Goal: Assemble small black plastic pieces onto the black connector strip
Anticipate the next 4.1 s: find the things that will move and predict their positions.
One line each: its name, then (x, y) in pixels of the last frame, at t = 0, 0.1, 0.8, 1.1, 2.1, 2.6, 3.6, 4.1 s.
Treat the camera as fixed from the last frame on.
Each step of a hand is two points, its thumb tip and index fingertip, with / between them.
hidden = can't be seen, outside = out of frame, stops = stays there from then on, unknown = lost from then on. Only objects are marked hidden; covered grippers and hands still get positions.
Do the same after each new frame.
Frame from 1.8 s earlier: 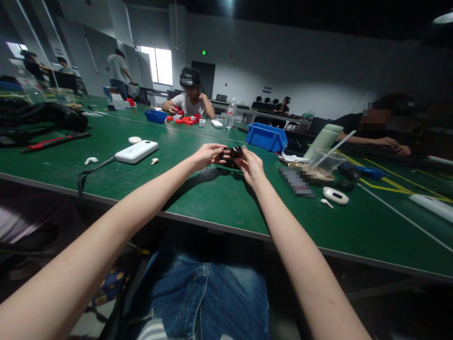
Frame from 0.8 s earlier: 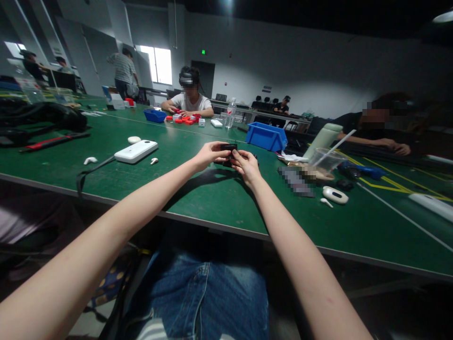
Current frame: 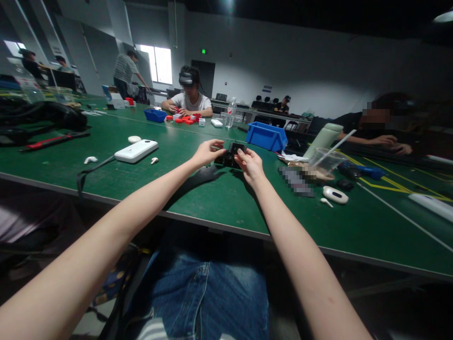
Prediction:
black plastic switch housing: (237, 150) (240, 149) (247, 151) (253, 153) (242, 154) (232, 153) (227, 161) (225, 162)
small black plastic insert: hidden hidden hidden (217, 159) (205, 160) (222, 152) (221, 162) hidden
left hand: (225, 152)/(226, 144) (220, 155)/(224, 147) (222, 165)/(223, 154) (219, 164)/(220, 151) (204, 158)/(208, 150) (230, 160)/(229, 150) (230, 159)/(225, 159) (228, 157)/(229, 155)
right hand: (235, 149)/(241, 149) (237, 149)/(243, 149) (243, 150)/(249, 152) (249, 151)/(254, 154) (240, 154)/(246, 152) (229, 157)/(234, 154) (228, 159)/(229, 157) (227, 158)/(228, 157)

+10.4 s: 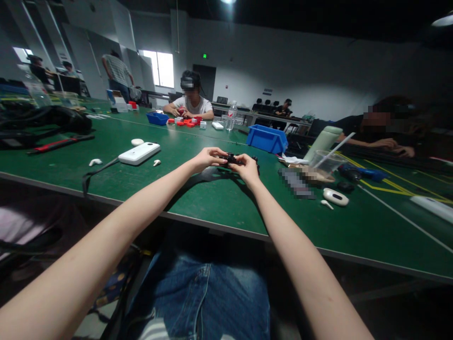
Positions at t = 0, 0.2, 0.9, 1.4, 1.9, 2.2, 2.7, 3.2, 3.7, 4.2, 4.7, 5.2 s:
left hand: (227, 163)/(226, 156) (227, 162)/(226, 156) (225, 153)/(224, 160) (225, 158)/(224, 158) (227, 155)/(223, 156) (228, 155)/(226, 157) stops

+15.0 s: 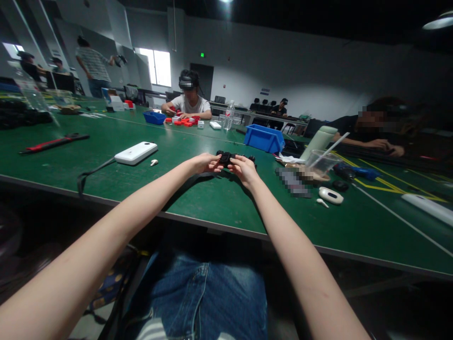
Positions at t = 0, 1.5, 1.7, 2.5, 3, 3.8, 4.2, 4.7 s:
right hand: (230, 160)/(233, 156) (230, 159)/(234, 157) (223, 169)/(221, 165) (228, 165)/(230, 158) (223, 168)/(224, 161) (224, 170)/(225, 158) (228, 170)/(229, 158) (224, 168)/(226, 153)

